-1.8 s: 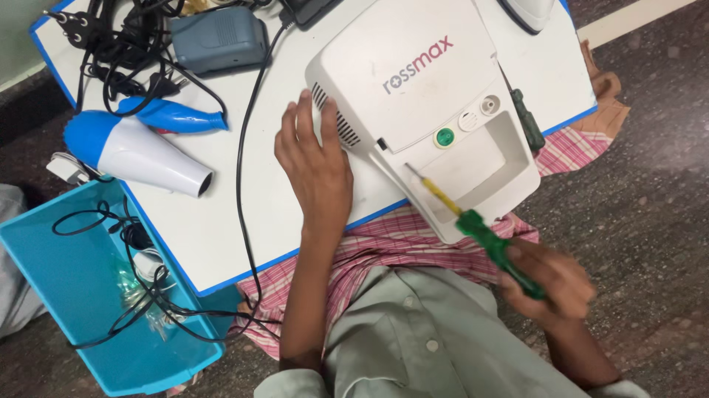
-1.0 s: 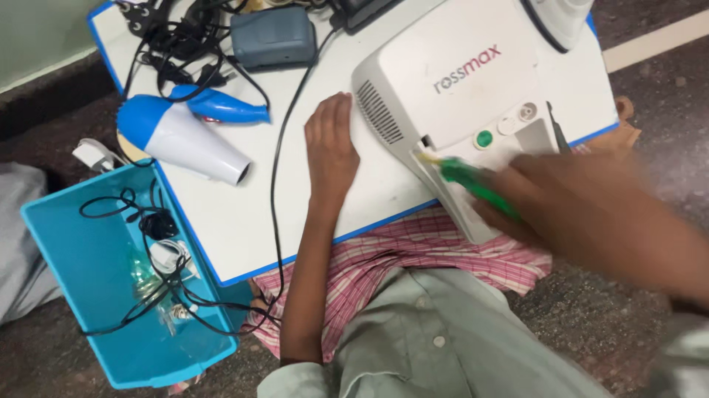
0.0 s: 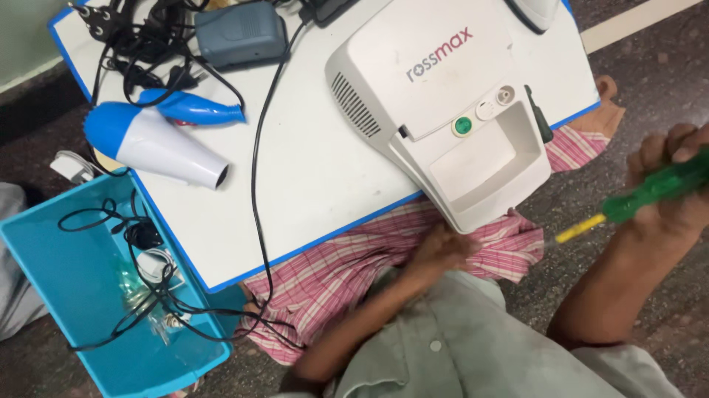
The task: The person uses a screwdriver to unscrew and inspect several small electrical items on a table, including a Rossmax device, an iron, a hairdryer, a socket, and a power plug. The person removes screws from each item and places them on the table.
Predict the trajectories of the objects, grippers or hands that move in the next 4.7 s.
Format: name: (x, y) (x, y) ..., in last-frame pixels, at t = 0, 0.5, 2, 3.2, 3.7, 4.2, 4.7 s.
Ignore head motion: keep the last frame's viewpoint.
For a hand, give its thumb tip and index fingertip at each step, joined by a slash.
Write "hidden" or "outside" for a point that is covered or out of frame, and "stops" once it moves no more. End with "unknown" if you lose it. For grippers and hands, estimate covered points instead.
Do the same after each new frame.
white Rossmax nebulizer: (440, 102) (433, 90) (256, 203) (242, 383) hidden hidden hidden
green screwdriver with yellow shaft: (634, 201) (624, 201) (424, 106) (272, 323) (577, 0) outside (587, 141)
white and blue clothes iron: (535, 11) (535, 11) (535, 11) (535, 11) (535, 11) outside (539, 81)
left hand: (472, 244)/(470, 227) (431, 217)/(420, 195) (246, 272)/(222, 269) outside (339, 208)/(334, 185) (389, 201)/(391, 188) (495, 135)/(472, 108)
right hand: outside/(680, 167) outside/(680, 195) (392, 131)/(385, 86) (279, 344)/(242, 334) (521, 1)/outside outside (585, 119)/(557, 110)

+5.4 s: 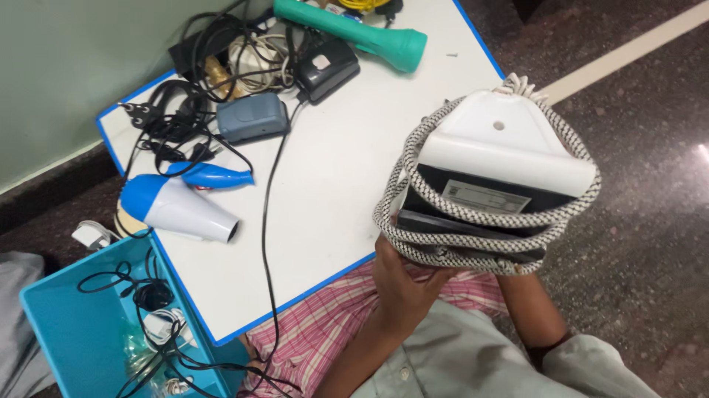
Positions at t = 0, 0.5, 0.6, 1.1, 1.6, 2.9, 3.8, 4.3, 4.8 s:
green screwdriver with yellow shaft: hidden hidden hidden (474, 204) (448, 186) (443, 259) (454, 217) (449, 212) (431, 208)
white and blue clothes iron: (493, 182) (444, 188) (431, 179) (403, 149) (377, 158) (326, 195) (336, 182) (340, 176) (339, 177)
left hand: (467, 269)/(400, 223) (453, 263)/(379, 206) (435, 256)/(375, 197) (355, 181)/(384, 163) (353, 178)/(376, 160) (295, 286)/(282, 274) (326, 207)/(288, 183) (319, 204)/(300, 201) (319, 205)/(300, 202)
right hand: (496, 197)/(487, 186) (463, 203)/(455, 186) (459, 214)/(449, 192) (434, 200)/(459, 168) (409, 180)/(430, 151) (416, 262)/(404, 236) (481, 232)/(477, 211) (473, 227)/(469, 210) (453, 222)/(446, 205)

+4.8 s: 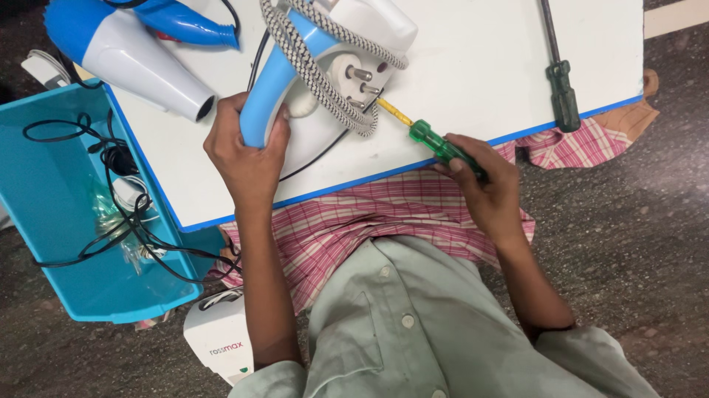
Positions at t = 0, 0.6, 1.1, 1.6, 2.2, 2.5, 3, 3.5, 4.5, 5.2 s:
green screwdriver with yellow shaft: (430, 137) (452, 158) (387, 188) (374, 192) (374, 198) (390, 197) (387, 195) (356, 184) outside outside
white and blue clothes iron: (312, 72) (318, 70) (305, 82) (297, 91) (316, 83) (303, 83) (279, 76) (300, 80) (341, 83) (351, 73)
left hand: (283, 109)/(258, 101) (289, 114)/(260, 100) (283, 110)/(255, 101) (286, 127)/(238, 93) (284, 170)/(243, 137) (268, 169)/(237, 141) (145, 207)/(140, 204) (269, 151)/(182, 104) (288, 106)/(285, 50) (164, 138)/(128, 117)
right hand: (453, 159)/(450, 136) (486, 178)/(478, 154) (415, 209)/(405, 186) (388, 218)/(383, 187) (390, 219)/(382, 191) (412, 219)/(401, 190) (409, 221)/(402, 174) (371, 215)/(368, 179) (360, 25)/outside (352, 15)/outside

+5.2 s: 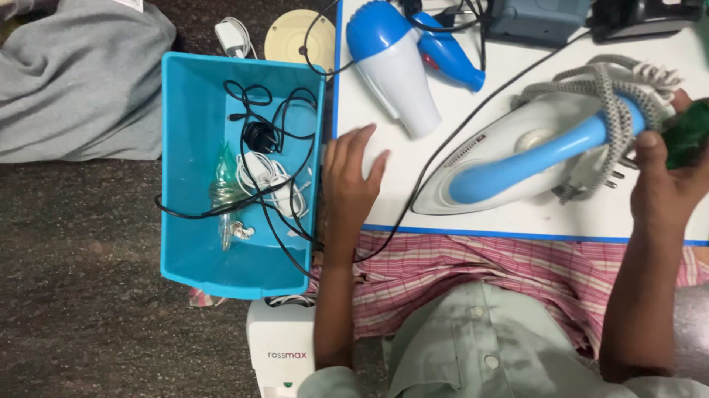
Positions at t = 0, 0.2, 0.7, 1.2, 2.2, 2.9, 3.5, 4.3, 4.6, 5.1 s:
green screwdriver with yellow shaft: (689, 130) (684, 129) (679, 130) (677, 130) (685, 155) (708, 233) outside outside (606, 261) (592, 271)
white and blue clothes iron: (537, 149) (530, 153) (527, 153) (525, 152) (532, 167) (567, 202) (566, 148) (536, 165) (526, 166) (553, 173)
blue and white hairdryer: (395, 69) (387, 71) (360, 61) stops
left hand: (391, 156)/(373, 128) (424, 145)/(397, 90) (384, 138)/(379, 134) (412, 153)/(425, 127) (412, 158)/(439, 128) (504, 227)/(509, 219) (514, 185)/(496, 143) (490, 178)/(458, 145) (479, 188)/(441, 162) (499, 189)/(472, 167)
right hand: (644, 133)/(684, 105) (633, 142)/(677, 117) (629, 143)/(663, 128) (629, 140)/(659, 130) (635, 174)/(683, 148) (677, 215)/(697, 219) (668, 153)/(706, 140) outside (594, 274)/(621, 252) (585, 287)/(602, 263)

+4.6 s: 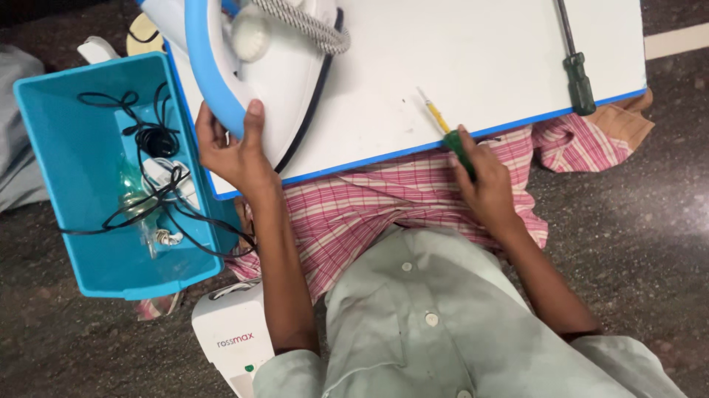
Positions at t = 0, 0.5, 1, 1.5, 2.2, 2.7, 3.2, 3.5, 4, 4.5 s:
green screwdriver with yellow shaft: (454, 143) (445, 158) (454, 148) (450, 151) (459, 161) (457, 160) (458, 158) (461, 157) (436, 173) (439, 175)
white and blue clothes iron: (266, 61) (282, 58) (267, 60) (263, 81) stops
left hand: (255, 103)/(213, 92) (286, 100)/(233, 84) (265, 108)/(210, 99) (392, 149)/(389, 128) (380, 159)/(384, 127) (369, 166)/(384, 128) (359, 163)/(382, 127) (357, 170)/(373, 111) (343, 152)/(350, 125) (346, 152)/(355, 131)
right hand: (452, 161)/(461, 127) (447, 178)/(448, 146) (457, 168)/(456, 136) (451, 174)/(455, 137) (460, 183)/(467, 148) (459, 180)/(465, 147) (459, 178)/(467, 144) (462, 177)/(468, 144) (446, 194)/(439, 166) (448, 195)/(441, 163)

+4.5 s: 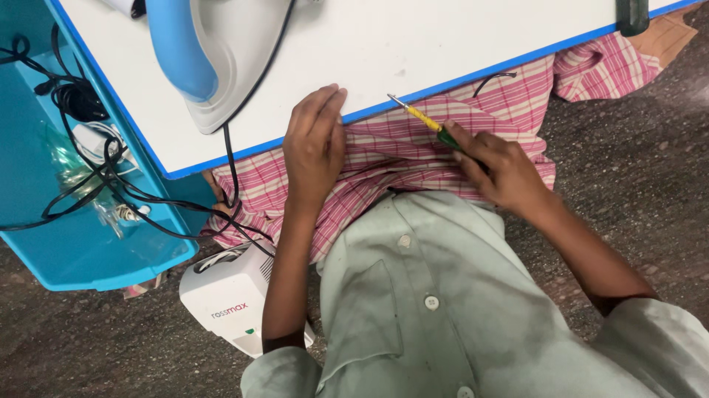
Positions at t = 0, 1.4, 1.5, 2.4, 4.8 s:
green screwdriver with yellow shaft: (446, 136) (563, 191) (571, 175) (534, 203) hidden
white and blue clothes iron: (216, 44) (216, 44) (216, 44) outside outside
left hand: (333, 118)/(342, 91) (296, 145)/(272, 124) (256, 120)/(201, 100) outside outside/(47, 21)
right hand: (457, 158)/(449, 121) (552, 194)/(556, 197) (551, 185)/(554, 188) (532, 185)/(545, 191) outside

